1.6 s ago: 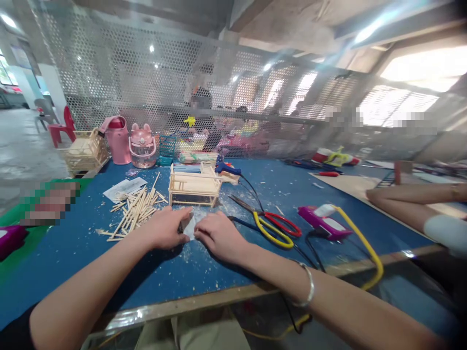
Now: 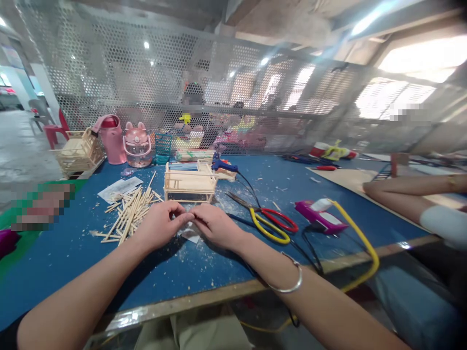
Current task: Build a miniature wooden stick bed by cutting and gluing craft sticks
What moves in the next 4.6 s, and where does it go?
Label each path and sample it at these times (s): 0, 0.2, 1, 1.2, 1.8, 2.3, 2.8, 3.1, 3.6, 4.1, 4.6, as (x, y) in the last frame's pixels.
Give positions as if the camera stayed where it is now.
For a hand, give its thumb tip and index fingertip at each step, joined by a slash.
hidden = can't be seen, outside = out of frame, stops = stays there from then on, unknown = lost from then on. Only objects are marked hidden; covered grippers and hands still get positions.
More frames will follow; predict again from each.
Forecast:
left hand: (193, 214)/(187, 220) (191, 214)/(190, 219) (187, 232)/(198, 215) (189, 230)/(190, 208) (191, 233)/(188, 232) (190, 231)/(187, 229) (190, 230)/(189, 211) (191, 229)/(188, 200) (190, 230)/(188, 202) (169, 186)/(165, 174) (181, 173)/(184, 172)
right hand: (191, 218)/(189, 223) (192, 216)/(189, 219) (202, 209)/(199, 213) (198, 222)/(197, 227) (194, 226)/(198, 229) (192, 223)/(197, 229) (192, 222)/(195, 227) (191, 223)/(195, 228) (188, 206)/(188, 212) (184, 191)/(186, 199) (193, 188)/(191, 185)

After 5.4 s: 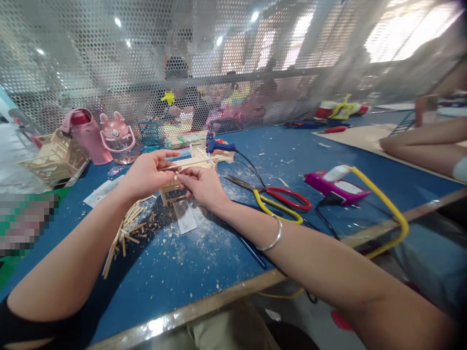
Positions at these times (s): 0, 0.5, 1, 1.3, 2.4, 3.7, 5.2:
left hand: (178, 173)/(181, 155) (180, 169)/(175, 145) (180, 170)/(175, 144) (179, 168)/(173, 144) (181, 170)/(175, 144) (173, 163)/(175, 144) (182, 223)/(180, 196)
right hand: (178, 175)/(177, 180) (185, 180)/(179, 176) (179, 178)/(176, 185) (179, 177)/(176, 185) (181, 179)/(175, 183) (178, 178)/(174, 182) (184, 217)/(190, 220)

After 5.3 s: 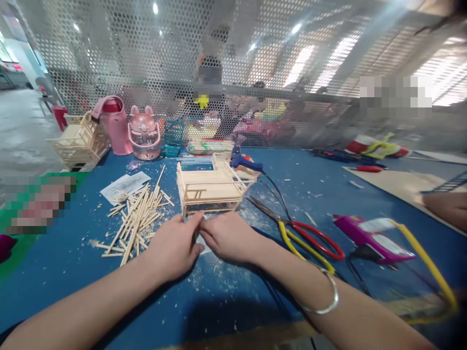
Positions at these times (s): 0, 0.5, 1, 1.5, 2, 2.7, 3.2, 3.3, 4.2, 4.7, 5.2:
left hand: (199, 243)/(201, 211) (199, 243)/(199, 207) (199, 244)/(198, 206) (199, 244)/(199, 207) (199, 245)/(198, 207) (199, 245)/(199, 206) (200, 247)/(199, 207) (201, 248)/(200, 207) (196, 180)/(200, 167) (206, 189)/(211, 169) (205, 189)/(213, 165)
right hand: (204, 232)/(207, 234) (203, 230)/(202, 228) (209, 236)/(211, 238) (202, 237)/(208, 239) (204, 237)/(209, 240) (205, 238)/(208, 242) (206, 231)/(208, 233) (218, 232)/(217, 235) (214, 196)/(210, 197) (209, 191)/(205, 196) (209, 189)/(204, 194)

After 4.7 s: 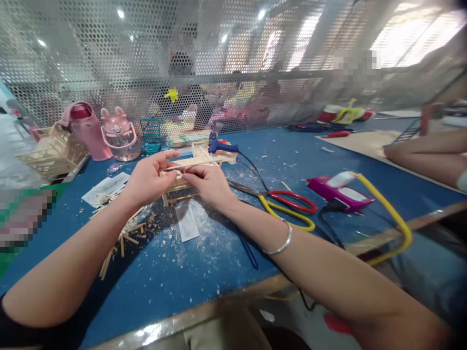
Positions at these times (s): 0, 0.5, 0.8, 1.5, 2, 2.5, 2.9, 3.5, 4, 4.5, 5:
miniature wooden stick bed: (187, 176) (186, 175) (187, 175) (186, 175) (187, 174) (192, 175) (178, 173) (177, 160) (182, 176) stops
short wooden stick: hidden hidden hidden hidden hidden (258, 137) (246, 138) (218, 152) (211, 162) stops
tiny wooden stick piece: hidden hidden hidden hidden hidden hidden hidden hidden hidden (186, 199) (194, 187)
left hand: (178, 172)/(182, 154) (176, 172)/(182, 149) (173, 171)/(180, 148) (183, 167)/(177, 146) (184, 164)/(179, 149) (222, 167)/(221, 171) (200, 152)/(196, 159) (146, 162)/(145, 158) (160, 193)/(155, 192) (183, 196)/(184, 196) (194, 190)/(195, 191)
right hand: (183, 174)/(180, 180) (182, 173)/(179, 178) (182, 175)/(175, 176) (183, 181)/(178, 173) (184, 179)/(179, 181) (255, 138)/(247, 150) (243, 142)/(241, 144) (213, 158)/(216, 158) (205, 175)/(206, 176) (194, 198)/(196, 205) (197, 185)/(198, 183)

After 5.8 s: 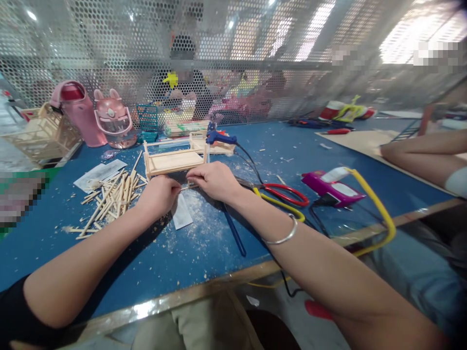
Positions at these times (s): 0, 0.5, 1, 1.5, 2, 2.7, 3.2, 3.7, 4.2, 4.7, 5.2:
blue hot glue gun: (220, 136) (220, 136) (220, 136) (220, 136) (220, 136) (220, 136) (220, 136) (215, 134) (223, 119) (251, 109) (219, 174)
tiny wooden stick piece: (185, 188) (189, 185) (192, 182) (192, 182) (192, 183) (192, 183) (182, 194) (167, 209) (170, 214) (169, 217) (164, 210)
left hand: (178, 188)/(181, 193) (191, 185)/(189, 187) (190, 184)/(188, 189) (189, 184)/(187, 188) (189, 185)/(188, 188) (190, 184)/(187, 190) (190, 180)/(189, 189) (166, 214)/(171, 219) (168, 216)/(176, 223) (166, 221)/(174, 225) (164, 215)/(165, 227)
right hand: (190, 178)/(186, 180) (191, 178)/(187, 182) (208, 168)/(206, 164) (206, 176)/(201, 170) (208, 177)/(202, 172) (207, 176)/(202, 171) (225, 130)/(227, 134) (218, 145)/(218, 139) (223, 135)/(217, 132) (245, 123)/(239, 128) (220, 182)/(216, 178)

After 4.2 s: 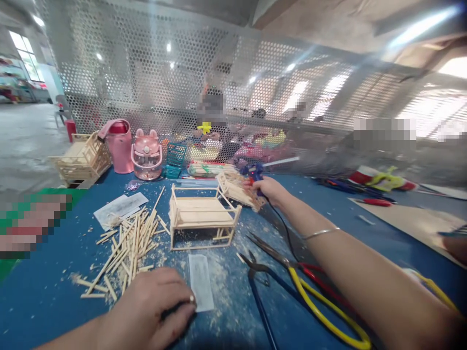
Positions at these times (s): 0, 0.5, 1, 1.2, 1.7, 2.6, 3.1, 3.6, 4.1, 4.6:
blue hot glue gun: (252, 174) (298, 188) (252, 249) (248, 245) (244, 245) (244, 246) (272, 238) (236, 187) (248, 199) (248, 199)
tiny wooden stick piece: (192, 298) (190, 302) (183, 286) (181, 275) (189, 291) (187, 292) (187, 291) (187, 269) (212, 239) hidden
left hand: (190, 303)/(197, 314) (187, 311)/(194, 318) (185, 299)/(182, 314) (184, 286)/(174, 314) (188, 302)/(192, 302) (188, 302)/(187, 308) (187, 298)/(189, 298) (192, 277)/(190, 279) (216, 243)/(212, 243) (212, 240)/(207, 239)
right hand: (250, 189)/(242, 184) (288, 199)/(278, 199) (253, 261)/(243, 246) (250, 260)/(240, 245) (246, 257)/(239, 250) (245, 259)/(237, 245) (270, 251)/(263, 244) (234, 193)/(237, 186) (250, 215)/(239, 208) (241, 233)/(231, 230)

